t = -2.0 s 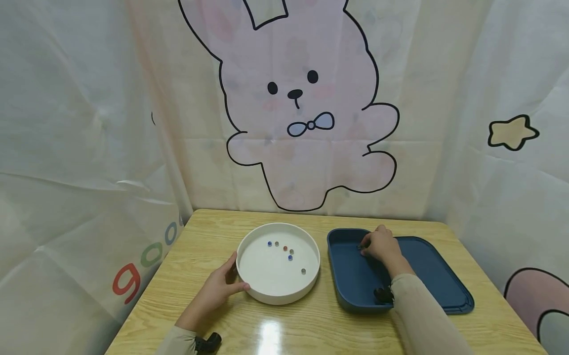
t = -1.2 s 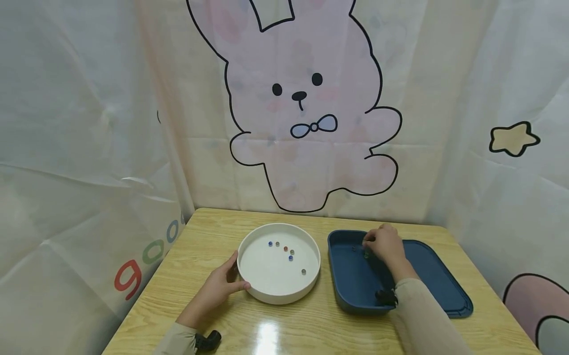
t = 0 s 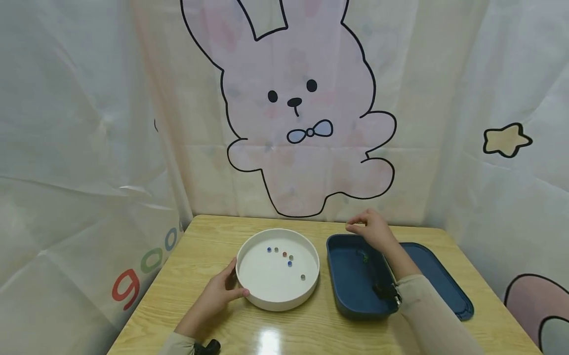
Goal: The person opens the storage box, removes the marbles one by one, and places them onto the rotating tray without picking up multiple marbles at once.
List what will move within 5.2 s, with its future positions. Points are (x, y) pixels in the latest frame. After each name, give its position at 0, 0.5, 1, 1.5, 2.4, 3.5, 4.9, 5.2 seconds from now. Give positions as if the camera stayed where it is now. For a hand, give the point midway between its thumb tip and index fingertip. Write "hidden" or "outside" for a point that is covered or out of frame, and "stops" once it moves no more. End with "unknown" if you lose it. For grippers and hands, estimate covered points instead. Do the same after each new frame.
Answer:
yellow glass marble: (348, 226) (331, 220) (311, 219) (292, 225) (279, 238) (281, 251) stops
right hand: (351, 228) (335, 222) (314, 220) (296, 229) (283, 241) (325, 229) (364, 249) (365, 253)

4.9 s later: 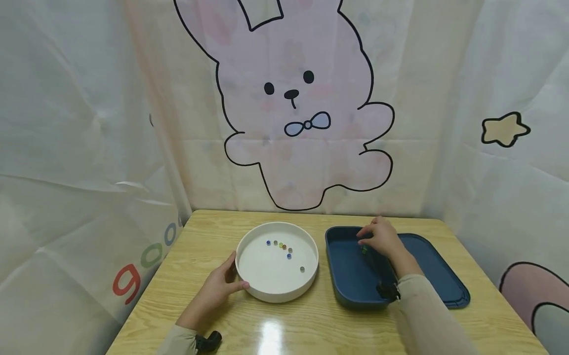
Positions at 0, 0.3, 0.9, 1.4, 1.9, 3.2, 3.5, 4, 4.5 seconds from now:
grey-green glass marble: hidden hidden hidden (360, 248) (360, 235) (326, 222) (313, 223) (291, 219) (280, 220)
right hand: (363, 241) (363, 245) (366, 249) (365, 251) (365, 236) (330, 225) (316, 226) (294, 221) (282, 222)

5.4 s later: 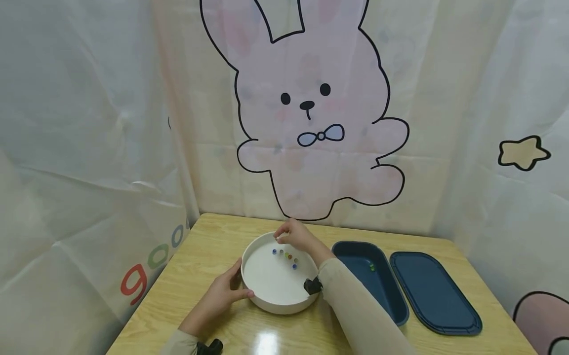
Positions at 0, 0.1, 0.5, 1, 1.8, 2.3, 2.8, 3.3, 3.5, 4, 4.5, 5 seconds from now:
grey-green glass marble: (276, 239) (276, 240) (277, 243) (278, 254) stops
right hand: (279, 241) (279, 241) (280, 245) (281, 243) (308, 228) (340, 228) (361, 237) (373, 249) (375, 254) (377, 265) (375, 270) (376, 273)

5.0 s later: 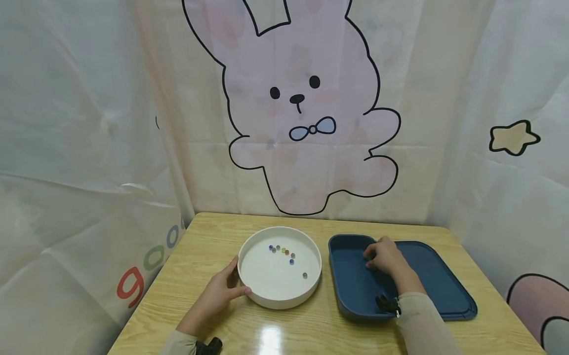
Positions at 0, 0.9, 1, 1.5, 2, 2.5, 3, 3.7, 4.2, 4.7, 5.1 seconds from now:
brownish glass marble: hidden (368, 258) (368, 256) (371, 248) (371, 237) (352, 234) (317, 232) (281, 238) (276, 239) (275, 239) (254, 277)
right hand: (371, 265) (373, 260) (373, 258) (374, 249) (371, 236) (351, 232) (320, 228) (292, 228) (282, 232) stops

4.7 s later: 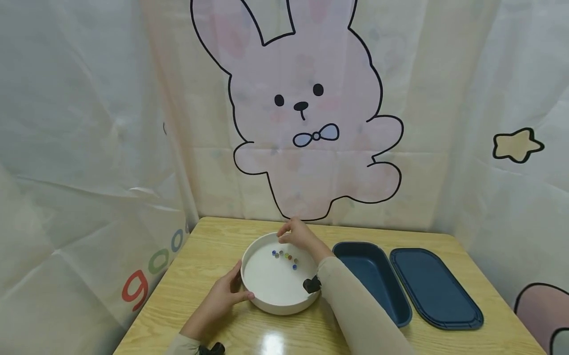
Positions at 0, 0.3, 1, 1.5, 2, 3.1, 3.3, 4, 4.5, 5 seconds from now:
brownish glass marble: (279, 238) (259, 273) (259, 273) (259, 273) (259, 273) (259, 273) (259, 273) hidden hidden hidden
clear green glass marble: (345, 267) (345, 267) (345, 267) (345, 267) (345, 267) (347, 261) (347, 261) (348, 250) (343, 244) (334, 236)
right hand: (282, 240) (283, 238) (307, 227) (336, 232) (349, 248) (350, 263) (350, 265) (348, 253) (345, 245) (333, 237)

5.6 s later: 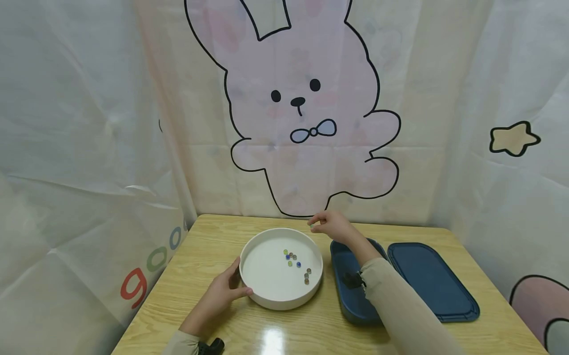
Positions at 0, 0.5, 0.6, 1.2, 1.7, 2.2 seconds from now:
clear green glass marble: (309, 227) (296, 231) hidden hidden hidden hidden
right hand: (313, 229) (298, 233) (296, 235) (302, 238) (322, 235) unknown

